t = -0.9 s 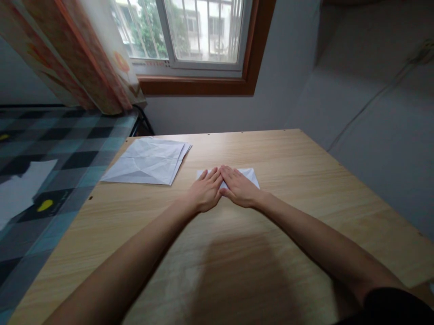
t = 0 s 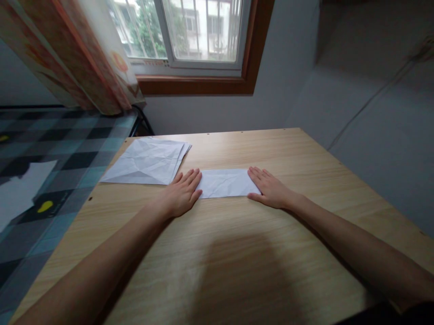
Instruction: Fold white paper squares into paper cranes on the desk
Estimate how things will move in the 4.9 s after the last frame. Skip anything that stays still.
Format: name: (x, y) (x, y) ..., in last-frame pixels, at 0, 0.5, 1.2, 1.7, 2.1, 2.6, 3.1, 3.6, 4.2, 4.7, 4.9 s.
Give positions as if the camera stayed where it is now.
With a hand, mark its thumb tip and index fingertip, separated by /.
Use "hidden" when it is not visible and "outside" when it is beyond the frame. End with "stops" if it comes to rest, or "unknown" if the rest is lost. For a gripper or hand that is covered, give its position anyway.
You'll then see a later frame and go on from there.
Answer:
white origami paper square: (226, 183) (216, 182) (214, 182) (214, 180) (212, 179) (212, 179) (220, 162) (222, 186) stops
left hand: (199, 189)/(200, 174) (232, 209)/(234, 190) (228, 204)/(228, 199) (218, 191)/(221, 181) (219, 197)/(227, 190) (220, 197)/(214, 196) (216, 179)/(214, 183) (212, 189)/(213, 185) (218, 197)/(215, 177) (217, 194)/(216, 179) (221, 197)/(216, 180)
right hand: (247, 195)/(246, 173) (239, 204)/(239, 194) (234, 202)/(227, 198) (239, 186)/(235, 171) (240, 195)/(235, 197) (244, 190)/(246, 195) (242, 187)/(254, 155) (228, 216)/(226, 193) (242, 205)/(236, 207) (244, 187)/(238, 180) (242, 185)/(236, 174)

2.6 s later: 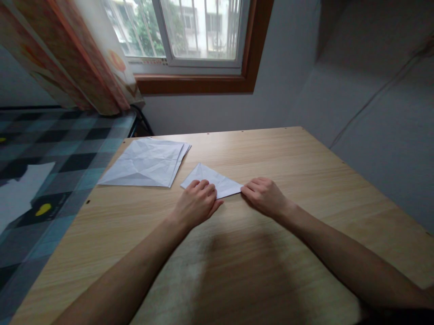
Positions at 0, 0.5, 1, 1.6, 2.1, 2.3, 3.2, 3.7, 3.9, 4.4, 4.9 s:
white origami paper square: (213, 181) (220, 163) (223, 187) (226, 187) (224, 187) (225, 187) (226, 188) (225, 185) (235, 176) (220, 179) (225, 182)
left hand: (221, 199)/(214, 197) (217, 181)/(214, 184) (213, 191)/(214, 186) (219, 198)/(215, 178) (218, 196)/(217, 180) (222, 198)/(217, 181) (224, 201)/(217, 175) (227, 208)/(229, 194) (221, 186)/(221, 187) (211, 173)/(207, 182) (209, 176)/(201, 188)
right hand: (246, 191)/(247, 196) (243, 189)/(255, 156) (229, 219)/(227, 195) (244, 207)/(237, 209) (245, 188)/(239, 181) (243, 186)/(237, 174) (245, 204)/(236, 184) (247, 191)/(244, 193) (246, 172)/(246, 157) (225, 180)/(225, 175) (230, 180)/(230, 178)

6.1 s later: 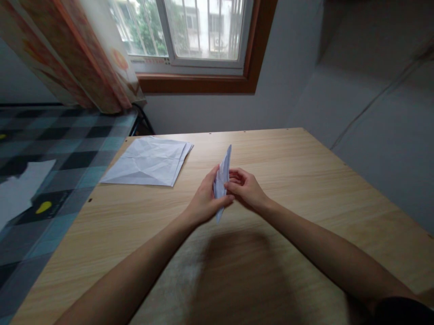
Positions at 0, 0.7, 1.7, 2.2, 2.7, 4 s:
white origami paper square: (222, 182) (228, 186) (225, 191) (228, 190) (228, 187) (228, 192)
left hand: (231, 198)/(221, 165) (220, 190)/(223, 165) (217, 197)/(220, 192) (216, 201)/(219, 192) (224, 202)/(219, 199) (219, 191)/(221, 185)
right hand: (223, 186)/(224, 174) (233, 183)/(228, 174) (215, 207)/(215, 175) (236, 199)/(235, 175) (233, 205)/(233, 202) (238, 199)/(238, 202)

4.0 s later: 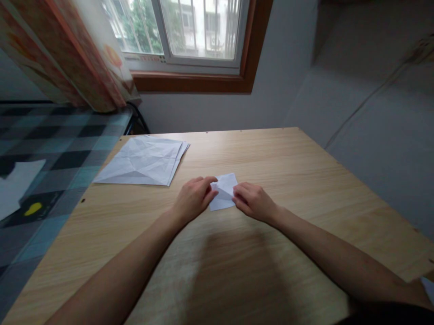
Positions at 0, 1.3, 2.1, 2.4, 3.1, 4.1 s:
left hand: (215, 191)/(217, 184) (221, 213)/(226, 188) (224, 214)/(227, 187) (226, 213)/(224, 180) (219, 204)/(213, 201) (218, 195)/(213, 199)
right hand: (234, 198)/(234, 201) (243, 189)/(237, 190) (244, 196)/(233, 196) (236, 202)/(232, 190) (243, 198)/(240, 200) (230, 211)/(230, 204)

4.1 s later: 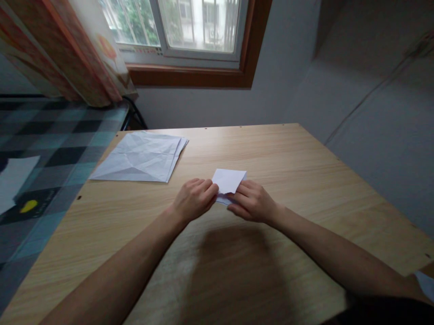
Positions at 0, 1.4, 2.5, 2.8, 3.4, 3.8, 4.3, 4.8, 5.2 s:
left hand: (218, 192)/(212, 196) (213, 190)/(214, 188) (219, 186)/(216, 188) (213, 179)/(211, 183) (215, 180)/(208, 189) (218, 191)/(220, 186) (222, 195)/(225, 196) (224, 202)/(220, 197) (222, 203)/(223, 193)
right hand: (229, 208)/(230, 201) (237, 197)/(239, 200) (232, 202)/(223, 205) (230, 207)/(220, 206) (222, 211)/(215, 198) (230, 204)/(221, 203) (235, 193)/(235, 198) (225, 187)/(218, 171) (225, 186)/(221, 165)

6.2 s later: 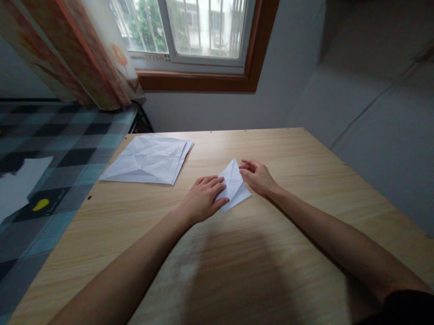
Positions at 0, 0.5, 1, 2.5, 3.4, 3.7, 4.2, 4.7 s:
left hand: (228, 200)/(227, 191) (225, 201)/(223, 173) (228, 206)/(226, 191) (217, 183)/(215, 165) (224, 206)/(224, 184) (225, 201)/(220, 195) (225, 200)/(220, 198) (224, 197)/(227, 197)
right hand: (240, 168)/(239, 159) (231, 191)/(225, 185) (236, 186)/(229, 178) (238, 188)/(226, 174) (247, 202)/(236, 189) (236, 219)/(237, 205) (242, 203)/(242, 208) (240, 202)/(231, 201)

